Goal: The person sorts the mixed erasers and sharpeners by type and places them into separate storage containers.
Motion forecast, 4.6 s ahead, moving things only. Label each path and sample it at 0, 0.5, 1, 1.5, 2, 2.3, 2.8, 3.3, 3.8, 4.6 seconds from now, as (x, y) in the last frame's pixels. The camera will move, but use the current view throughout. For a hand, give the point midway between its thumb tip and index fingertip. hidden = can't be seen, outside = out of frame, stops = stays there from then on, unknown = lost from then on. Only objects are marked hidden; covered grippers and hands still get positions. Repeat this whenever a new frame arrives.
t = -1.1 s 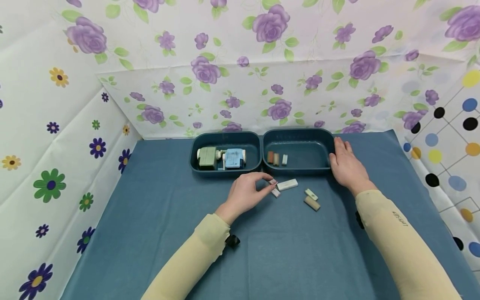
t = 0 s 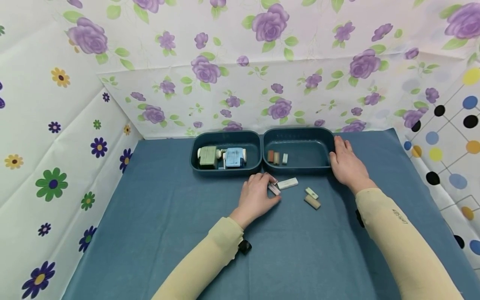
small pale pink eraser: (275, 190) (275, 190) (275, 190) (274, 190) (274, 193) (277, 193) (281, 188) (280, 179) (285, 165) (285, 153)
left hand: (274, 189) (274, 189) (272, 187) (271, 188) (272, 192) (275, 192) (278, 188) (278, 178) (281, 164) (283, 154)

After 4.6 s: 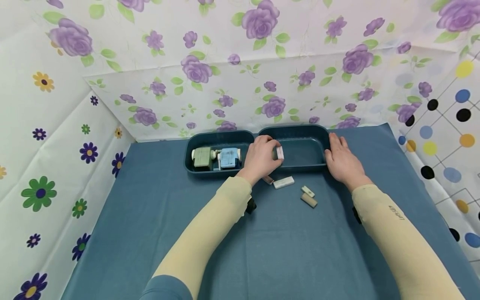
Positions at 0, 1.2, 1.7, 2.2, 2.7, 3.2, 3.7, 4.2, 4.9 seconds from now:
left hand: (278, 153) (286, 148) (282, 147) (276, 152) (274, 164) (278, 177) (278, 179) (283, 181) (285, 179)

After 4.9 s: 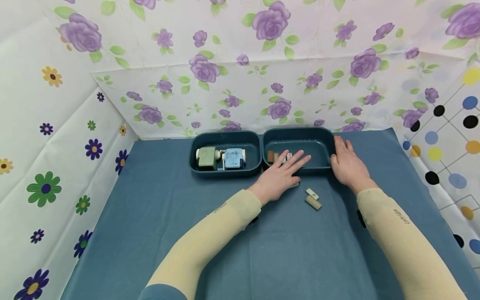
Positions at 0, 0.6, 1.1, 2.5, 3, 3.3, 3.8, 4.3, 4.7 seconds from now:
long white eraser: hidden hidden (297, 183) (282, 176) (279, 170) (279, 166) (279, 162) (284, 155) (284, 153)
left hand: (289, 180) (289, 180) (289, 179) (280, 176) (275, 171) (275, 169) (276, 164) (280, 157) (281, 155)

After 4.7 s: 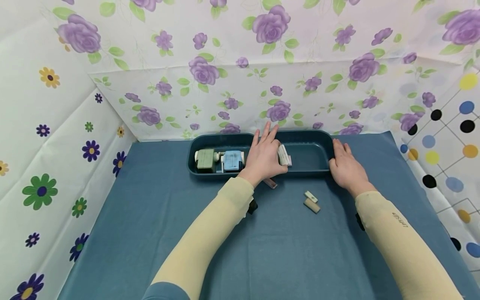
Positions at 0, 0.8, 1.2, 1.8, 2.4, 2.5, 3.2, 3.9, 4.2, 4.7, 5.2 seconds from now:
long white eraser: (283, 155) (289, 153) (297, 154) (296, 162) stops
left hand: (280, 158) (285, 154) (292, 156) (289, 154) (285, 153) (285, 153) (274, 156) (263, 174) (263, 179) (264, 187) (269, 185)

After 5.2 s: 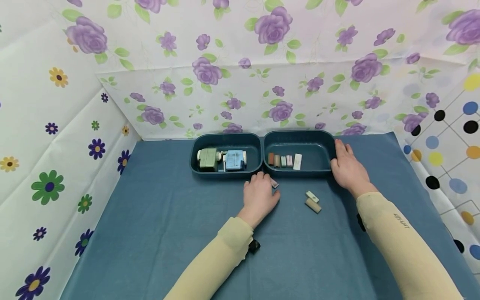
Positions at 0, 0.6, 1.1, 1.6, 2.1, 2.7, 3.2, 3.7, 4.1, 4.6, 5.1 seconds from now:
dusty pink eraser with printed sleeve: (274, 183) (275, 184) (275, 184) (275, 185) (273, 186) (270, 187) (275, 188) (282, 186) (296, 170) (303, 159) (308, 159)
left hand: (271, 185) (271, 184) (270, 186) (270, 187) (269, 188) (268, 187) (272, 186) (279, 184) (293, 169) (301, 156) (306, 157)

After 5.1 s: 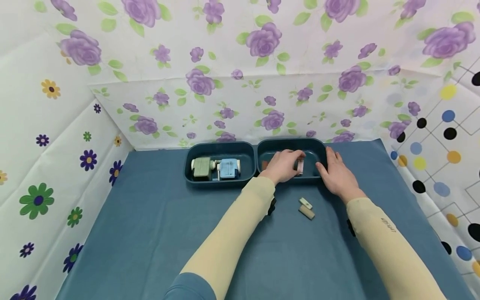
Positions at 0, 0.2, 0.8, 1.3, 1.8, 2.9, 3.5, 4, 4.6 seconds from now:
left hand: (298, 163) (298, 161) (298, 158) (294, 157) (296, 163) (302, 208) stops

